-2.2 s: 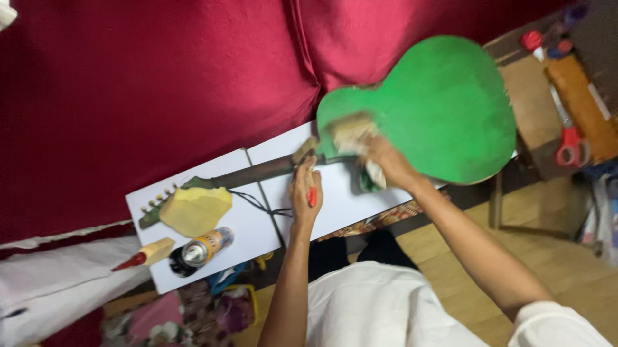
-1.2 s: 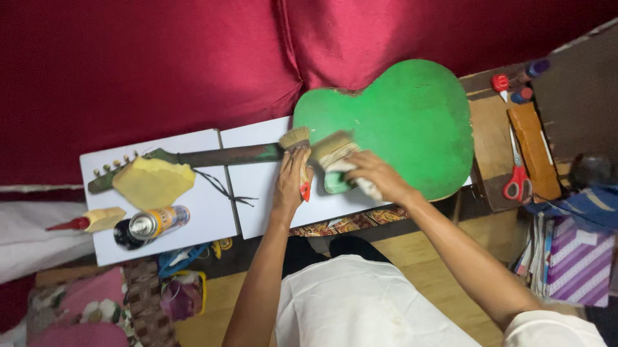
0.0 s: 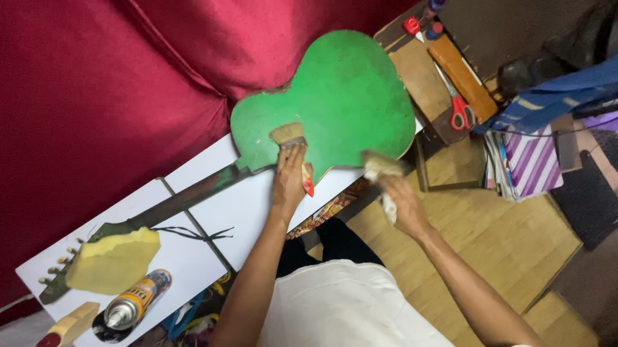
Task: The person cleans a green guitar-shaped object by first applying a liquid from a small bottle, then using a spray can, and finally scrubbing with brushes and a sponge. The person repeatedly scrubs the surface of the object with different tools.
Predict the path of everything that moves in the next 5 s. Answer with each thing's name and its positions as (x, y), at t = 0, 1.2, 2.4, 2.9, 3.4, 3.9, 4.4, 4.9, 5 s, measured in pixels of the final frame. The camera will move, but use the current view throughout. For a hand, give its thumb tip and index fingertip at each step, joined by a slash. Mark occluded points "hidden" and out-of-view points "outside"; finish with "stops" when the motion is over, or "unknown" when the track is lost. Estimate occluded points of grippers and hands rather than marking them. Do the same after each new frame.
wide white-handled paintbrush: (384, 178) (241, 189) (241, 188) (224, 185) (153, 229) (181, 200) (243, 197) (231, 215) (236, 211)
wooden paintbrush with red tip: (295, 152) (150, 268) (206, 250) (195, 266) stops
flat yellow sponge: (113, 262) (113, 262) (113, 262) (145, 252) (35, 288) (20, 304) (116, 261) (142, 252) (138, 250)
left hand: (307, 163)/(303, 145) (174, 242)/(175, 237) (223, 245)/(228, 243) (144, 259)/(108, 247) (50, 300)/(24, 312) (56, 304)/(37, 319) (138, 255)/(111, 246) (150, 246)/(125, 239) (144, 241)/(118, 234)
right hand: (382, 199)/(380, 182) (245, 207)/(238, 196) (246, 200)/(243, 191) (228, 194)/(220, 181) (152, 228)/(150, 223) (181, 197)/(180, 192) (250, 206)/(245, 200) (240, 225)/(235, 222) (247, 220)/(237, 214)

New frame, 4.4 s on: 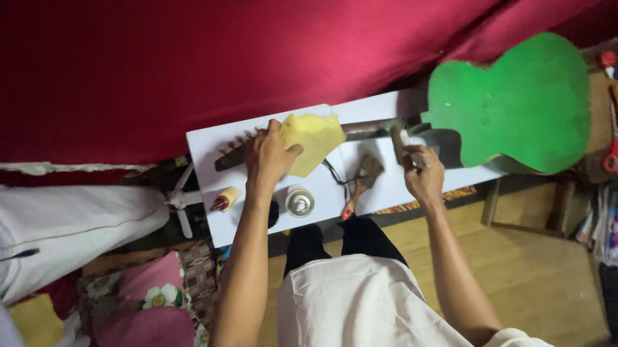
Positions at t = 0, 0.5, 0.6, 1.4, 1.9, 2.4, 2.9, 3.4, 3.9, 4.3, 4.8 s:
wide white-handled paintbrush: (405, 147) (367, 159) (372, 158) (365, 154) (384, 158) (399, 154) (395, 172) (378, 233) (416, 205) (413, 206) (395, 178)
wooden paintbrush with red tip: (363, 181) (363, 181) (363, 181) (353, 194) (333, 193) (341, 184) (342, 186) (344, 186) (353, 175) (345, 171) (345, 171)
flat yellow sponge: (309, 141) (320, 146) (309, 142) (293, 129) stops
left hand: (301, 149)/(279, 129) (306, 148)/(286, 130) (297, 141)/(279, 123) (327, 220)/(320, 211) (327, 222)/(316, 216) (335, 209)/(323, 199) (338, 207)/(329, 196) (340, 208)/(329, 198) (367, 206)/(359, 192) (374, 218)/(366, 193) (369, 208)/(365, 193)
right hand: (406, 157)/(405, 150) (371, 172)/(366, 166) (378, 170)/(372, 160) (374, 173)/(362, 160) (391, 170)/(381, 164) (409, 174)/(396, 162) (403, 197)/(393, 182) (392, 249)/(384, 240) (422, 216)/(414, 208) (429, 226)/(417, 216) (406, 205)/(390, 180)

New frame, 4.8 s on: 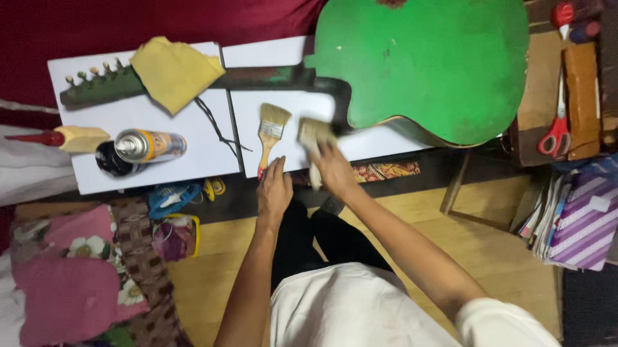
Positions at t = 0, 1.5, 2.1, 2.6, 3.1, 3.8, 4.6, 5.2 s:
wide white-handled paintbrush: (315, 145) (400, 175) (375, 140) (407, 118) (393, 73) (380, 24) (417, 116) (532, 131)
wooden paintbrush with red tip: (269, 133) (269, 133) (275, 139) (341, 97) (328, 79) (298, 54) (356, 80) (419, 85)
left hand: (286, 175)/(283, 158) (312, 177)/(304, 168) (273, 166)/(268, 155) (328, 108)/(326, 105) (309, 86)/(308, 87) (286, 77)/(283, 77) (340, 85)/(332, 91) (403, 89)/(394, 94)
right hand: (326, 174)/(309, 146) (391, 199)/(390, 188) (381, 149)/(380, 145) (408, 125)/(409, 122) (395, 92)/(396, 86) (372, 55)/(365, 47) (418, 136)/(420, 129) (529, 130)/(535, 124)

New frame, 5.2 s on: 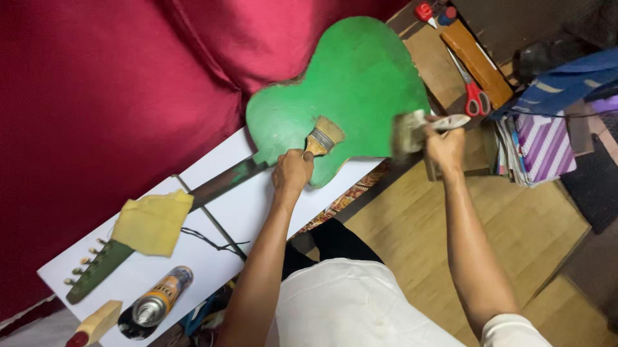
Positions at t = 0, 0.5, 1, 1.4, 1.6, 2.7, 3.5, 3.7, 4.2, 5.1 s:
wide white-handled paintbrush: (423, 128) (426, 82) (363, 70) (351, 50) (317, 93) (276, 169) (392, 139) (359, 146) (312, 105) (319, 169)
wooden paintbrush with red tip: (319, 143) (334, 113) (299, 107) (267, 126) (254, 134) (221, 182) (280, 144) (284, 135) (252, 154) (249, 177)
left hand: (308, 153)/(305, 157) (325, 125)/(321, 130) (294, 123)/(290, 128) (260, 140)/(258, 145) (246, 150)/(247, 156) (218, 201)/(219, 201) (270, 159)/(270, 164) (276, 149)/(274, 151) (247, 171)/(248, 174) (243, 197)/(243, 195)
right hand: (420, 130)/(422, 122) (424, 95)/(420, 85) (380, 85)/(372, 74) (345, 74)/(339, 68) (326, 114)/(320, 106) (296, 184)/(288, 181) (383, 162)/(377, 150) (370, 166)/(364, 148) (315, 124)/(301, 108) (323, 186)/(313, 172)

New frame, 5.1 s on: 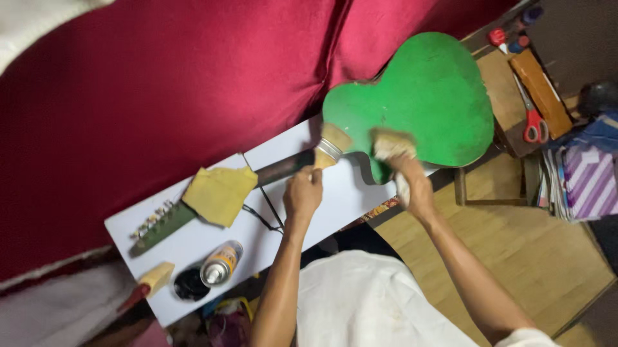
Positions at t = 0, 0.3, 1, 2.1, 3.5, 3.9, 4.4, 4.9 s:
wide white-handled paintbrush: (396, 157) (408, 176) (433, 181) (451, 79) (376, 173) (374, 177) (385, 160) (362, 171)
wooden paintbrush with red tip: (328, 151) (342, 149) (367, 153) (349, 129) (298, 162) (310, 152) stops
left hand: (318, 169)/(314, 169) (332, 158)/(326, 163) (358, 166)/(352, 168) (346, 143)/(339, 148) (296, 182)/(288, 174) (291, 160)/(297, 159) (296, 147)/(292, 145) (293, 162)/(289, 153)
right hand: (397, 174)/(389, 159) (409, 197)/(404, 180) (444, 198)/(441, 182) (461, 95)/(453, 78) (371, 189)/(374, 171) (373, 190)/(375, 172) (387, 173)/(390, 157) (365, 176)/(366, 164)

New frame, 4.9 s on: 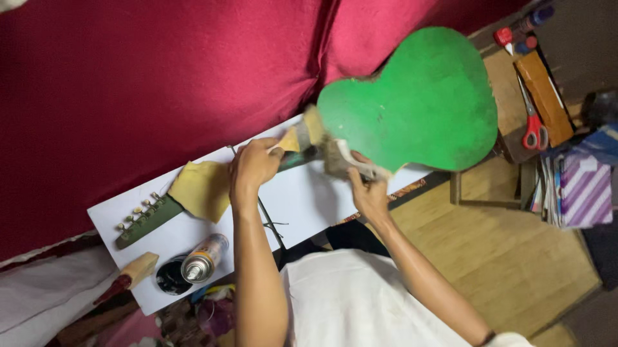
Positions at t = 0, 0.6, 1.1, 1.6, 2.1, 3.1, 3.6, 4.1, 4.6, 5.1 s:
wide white-handled paintbrush: (350, 161) (387, 155) (415, 169) (449, 121) (431, 83) (352, 151) (314, 176) (361, 178) (438, 165) (490, 160)
wooden paintbrush with red tip: (297, 136) (300, 155) (330, 151) (350, 126) (330, 118) (290, 150) (284, 143) (294, 152) (333, 154) (381, 154)
left hand: (279, 150)/(275, 140) (288, 171)/(288, 168) (315, 166)/(313, 164) (337, 139)/(334, 140) (322, 133)/(316, 136) (283, 167)/(281, 162) (275, 162)/(272, 153) (275, 159)/(276, 153) (319, 161)/(316, 158) (368, 159)/(363, 158)
right hand: (352, 166)/(354, 154) (391, 152)/(392, 147) (419, 168)/(418, 162) (450, 131)/(449, 122) (421, 108)/(415, 101) (358, 173)/(349, 167) (310, 189)/(311, 185) (362, 184)/(364, 180) (438, 160)/(439, 159) (479, 155)/(480, 156)

